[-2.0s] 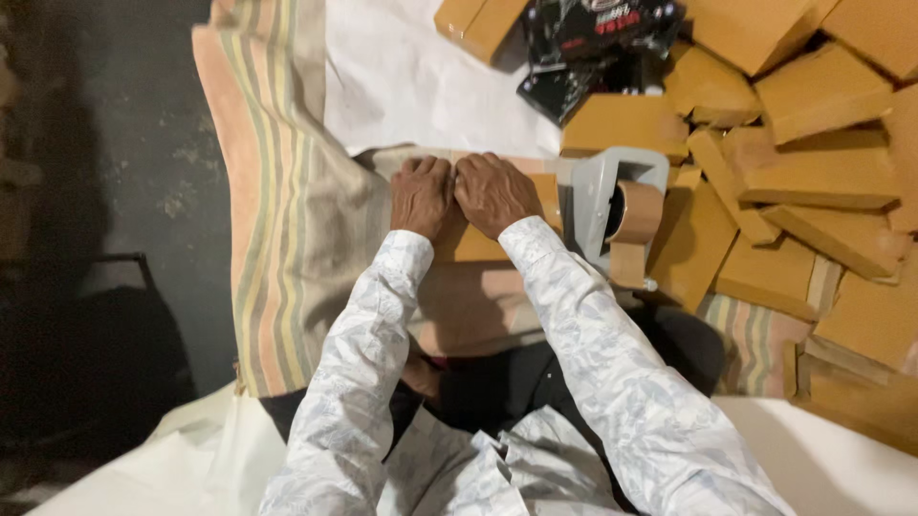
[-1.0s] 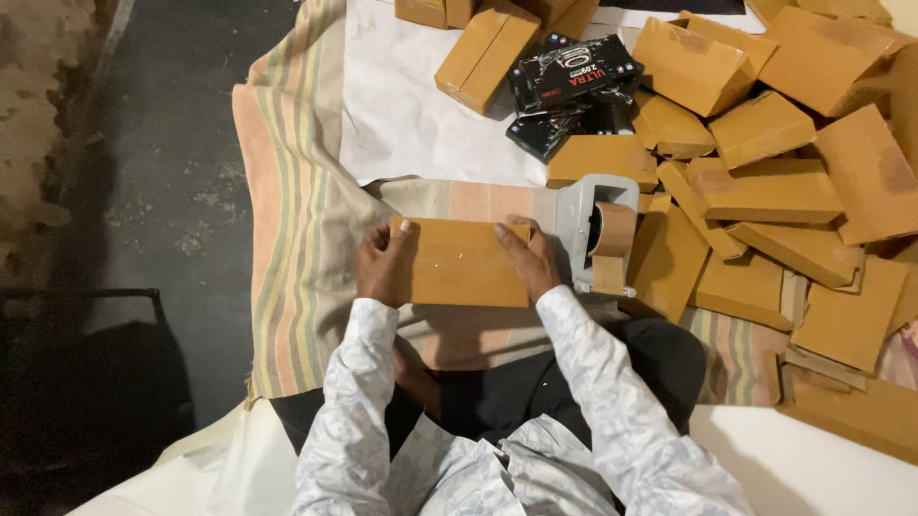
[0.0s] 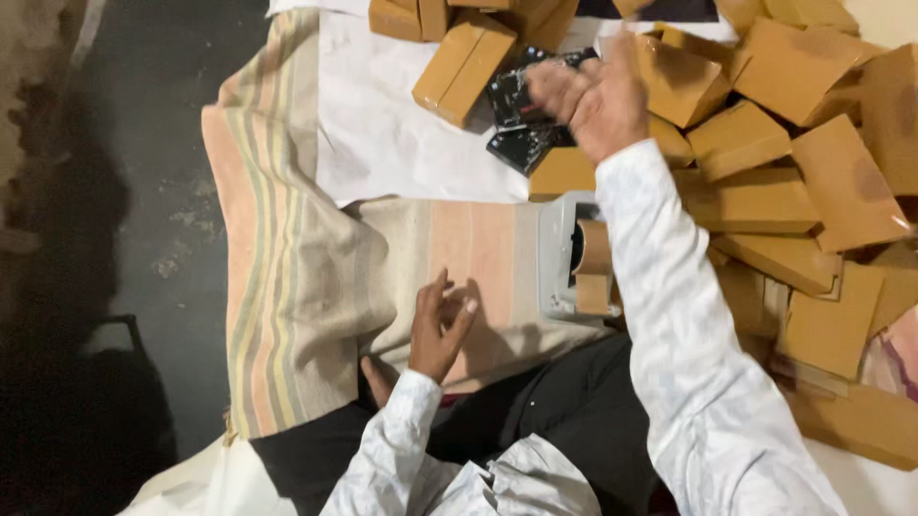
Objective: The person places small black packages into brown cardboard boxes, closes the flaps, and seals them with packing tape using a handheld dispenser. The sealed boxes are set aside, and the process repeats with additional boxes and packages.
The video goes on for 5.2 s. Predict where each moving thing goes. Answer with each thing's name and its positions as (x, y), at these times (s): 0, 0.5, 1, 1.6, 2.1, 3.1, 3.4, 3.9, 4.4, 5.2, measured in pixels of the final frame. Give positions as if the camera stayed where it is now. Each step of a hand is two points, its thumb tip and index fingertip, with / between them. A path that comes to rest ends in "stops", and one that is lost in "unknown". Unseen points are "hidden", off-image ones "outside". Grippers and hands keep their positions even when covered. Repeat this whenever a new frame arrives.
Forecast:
brown cardboard box: (892, 107) (892, 107) (892, 107) (892, 107) (882, 96) (433, 273) (417, 280) (428, 283) (439, 299) (458, 301)
black smartwatch package: (519, 89) (519, 89) (519, 89) (519, 89) (519, 89) (529, 81) (530, 83) (523, 92) (557, 289) (548, 406)
left hand: (471, 306)/(444, 267) (443, 309)/(445, 306) (432, 307)/(437, 306) (436, 308)/(439, 306) (427, 303)/(434, 303) (422, 278)/(366, 229) (418, 272)/(371, 228) (422, 267)/(368, 223) (434, 266)/(363, 224) (409, 252)/(378, 231)
right hand: (627, 30)/(577, 66) (531, 370)/(525, 359) (655, 272)/(648, 282) (881, 212)/outside (873, 149)/(872, 151) (501, 154)/(515, 124) (499, 117)/(512, 72) (594, 102)/(583, 92) (614, 281)/(625, 247) (503, 355)/(496, 326)

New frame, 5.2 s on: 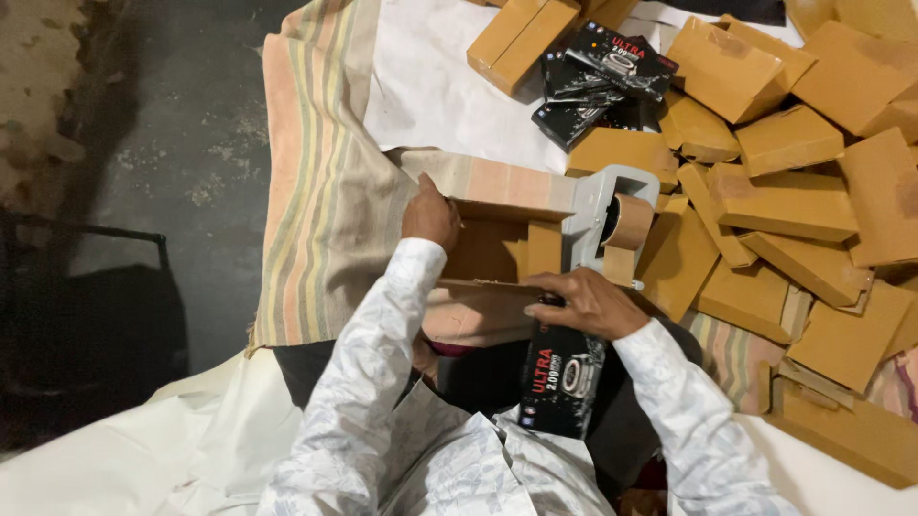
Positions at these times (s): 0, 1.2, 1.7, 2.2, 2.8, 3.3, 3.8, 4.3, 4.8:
brown cardboard box: (495, 251) (507, 240) (512, 236) (505, 230) (513, 242) (512, 228) (512, 233) (512, 227) (512, 222)
black smartwatch package: (562, 367) (547, 363) (583, 294) (610, 223) (530, 242) (526, 230) (523, 237) (521, 232) (519, 225)
left hand: (450, 202)/(422, 176) (508, 280)/(505, 198) (505, 279)/(507, 193) (502, 263)/(500, 178) (514, 284)/(515, 192) (505, 233)/(511, 203) (483, 243)/(485, 228) (495, 244)/(488, 226) (498, 256)/(471, 247)
right hand: (529, 309)/(525, 283) (543, 265)/(559, 274) (632, 222)/(624, 228) (693, 173)/(696, 198) (555, 210)/(552, 201) (579, 235)/(573, 217) (555, 247)/(558, 244) (549, 243)/(548, 245) (545, 257)/(564, 238)

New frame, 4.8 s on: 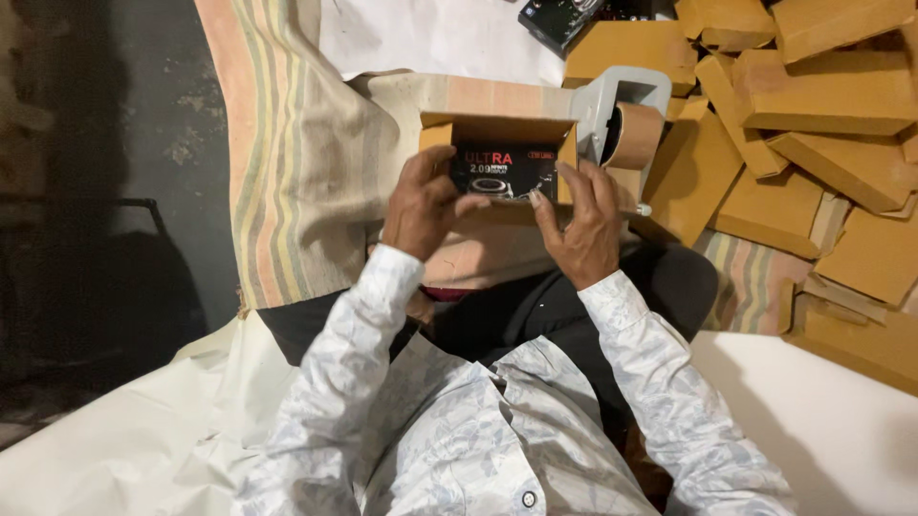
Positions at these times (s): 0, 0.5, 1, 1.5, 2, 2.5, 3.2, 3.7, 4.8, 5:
brown cardboard box: (498, 162) (481, 163) (489, 161) (484, 156) (480, 162) (480, 161) (474, 165) (465, 164) (471, 156) (476, 157)
strip of brown packing tape: hidden hidden hidden hidden hidden (611, 203) (617, 228) (594, 257) (475, 160) (478, 162)
left hand: (486, 203)/(456, 196) (475, 213)/(456, 186) (510, 224)/(498, 119) (494, 206)/(478, 128) (499, 233)/(515, 139) (523, 233)/(568, 151) (551, 232)/(614, 137) (559, 252)/(602, 125) (495, 212)/(416, 112) (495, 213)/(436, 115)
right hand: (540, 198)/(561, 173) (529, 214)/(563, 166) (531, 220)/(539, 205) (521, 198)/(529, 165) (519, 210)/(522, 177) (624, 195)/(619, 214) (618, 231)/(614, 245) (594, 256)/(582, 258) (466, 146)/(493, 160) (472, 153)/(489, 151)

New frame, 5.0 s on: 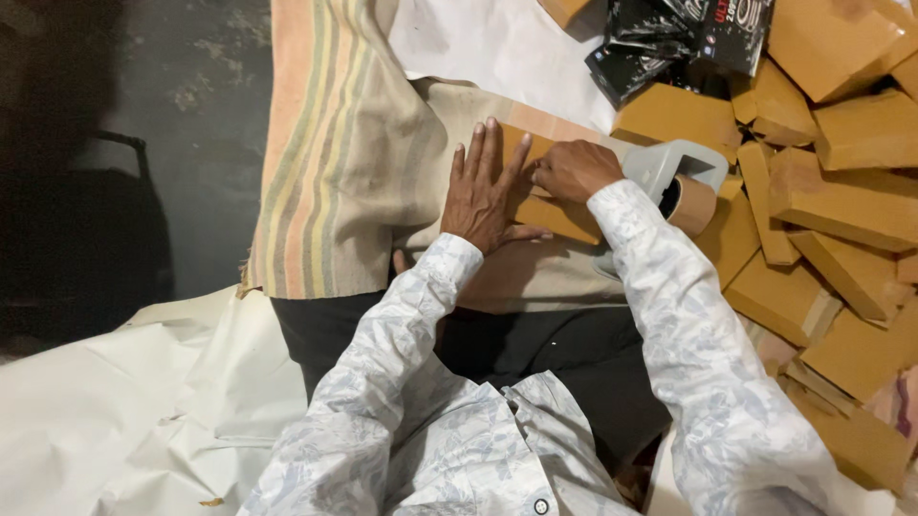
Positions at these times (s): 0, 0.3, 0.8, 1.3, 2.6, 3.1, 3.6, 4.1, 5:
left hand: (549, 243)/(523, 136) (547, 241)/(535, 146) (522, 238)/(516, 143) (571, 135)/(548, 127) (519, 176)/(472, 193) (505, 212)/(465, 228) (576, 165)/(541, 134) (499, 92)/(471, 119) (494, 123)/(465, 109)
right hand: (535, 177)/(549, 179) (537, 181)/(587, 182) (522, 136)/(548, 108) (574, 144)/(585, 151) (527, 115)/(549, 83) (519, 196)/(548, 147) (511, 250)/(562, 205) (591, 162)/(595, 163) (520, 120)/(540, 122)

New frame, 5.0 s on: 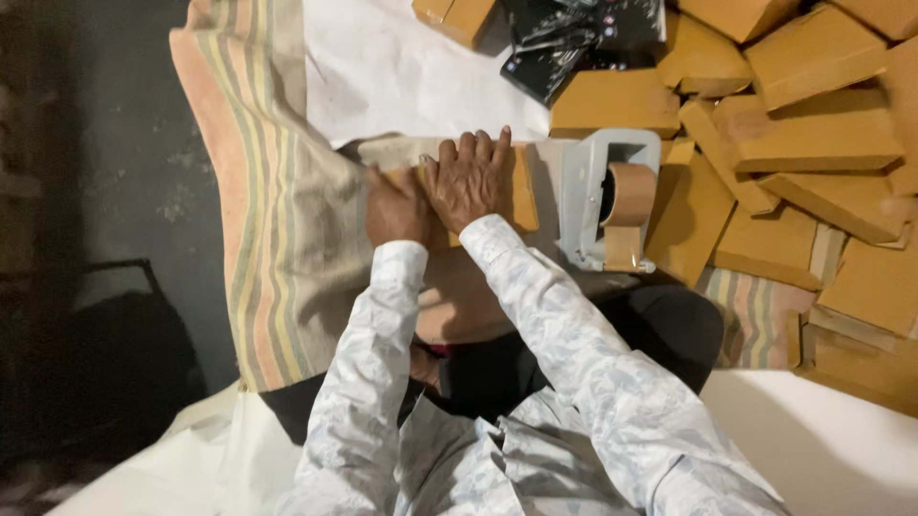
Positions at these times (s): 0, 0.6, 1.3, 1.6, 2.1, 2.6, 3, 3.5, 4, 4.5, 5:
brown cardboard box: (459, 198) (485, 202) (474, 192) (480, 193) (481, 201) (469, 195) (475, 219) (504, 206) (487, 194) (475, 200) (485, 202)
left hand: (408, 164)/(381, 158) (493, 178)/(458, 148) (489, 247)/(490, 158) (474, 248)/(491, 154) (475, 250)/(469, 156) (475, 252)/(431, 151) (475, 242)/(441, 176) (466, 230)/(466, 191) (446, 178)/(437, 148) (439, 152)/(421, 163) (440, 217)/(411, 209)
right hand: (429, 155)/(453, 149) (501, 208)/(533, 164) (499, 165)/(526, 127) (499, 170)/(515, 130) (491, 146)/(515, 135) (466, 143)/(488, 137) (475, 179)/(500, 174) (499, 238)/(493, 193) (453, 190)/(450, 143) (506, 163)/(527, 154) (516, 206)/(553, 174)

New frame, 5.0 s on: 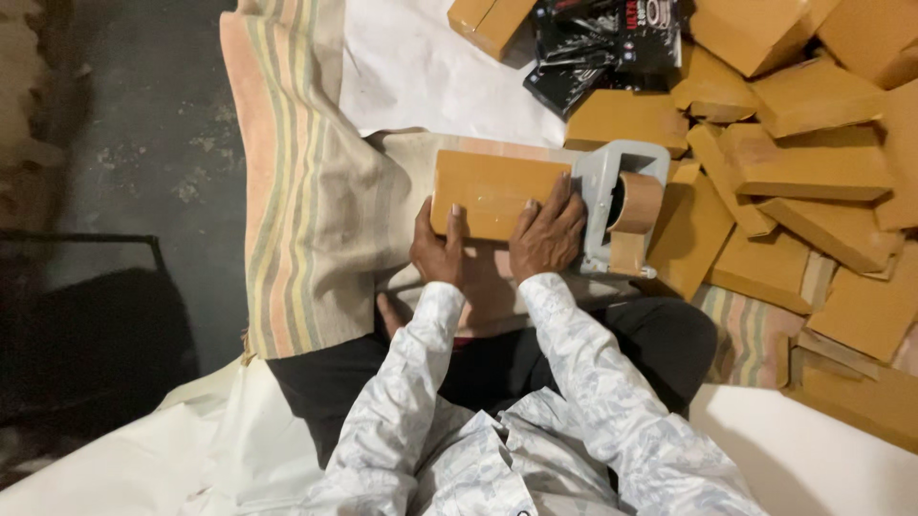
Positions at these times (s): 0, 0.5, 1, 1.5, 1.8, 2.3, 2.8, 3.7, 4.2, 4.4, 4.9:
brown cardboard box: (499, 196) (468, 190) (542, 186) outside hidden hidden hidden hidden hidden hidden hidden
brown cardboard box: (755, 30) (755, 30) (755, 30) (755, 30) (755, 30) (755, 30) (755, 30) (756, 19) (535, 123) (514, 165) (483, 173)
left hand: (454, 209)/(428, 200) (459, 191)/(398, 181) (480, 193)/(467, 164) (504, 221)/(464, 179) (499, 224)/(460, 183) (495, 223)/(459, 184) (495, 223)/(459, 185) (495, 215)/(461, 177) (399, 197)/(421, 183) (391, 192)/(406, 185) (443, 225)/(424, 209)
right hand: (528, 204)/(565, 176) (501, 224)/(537, 206) (575, 246)/(565, 233) (666, 23)/(645, 31) (553, 300)/(548, 299) (729, 250)/(720, 261) (688, 271)/(681, 284) (761, 44)/(765, 47) (597, 201)/(593, 200) (567, 249)/(556, 240) (625, 37)/(643, 35)

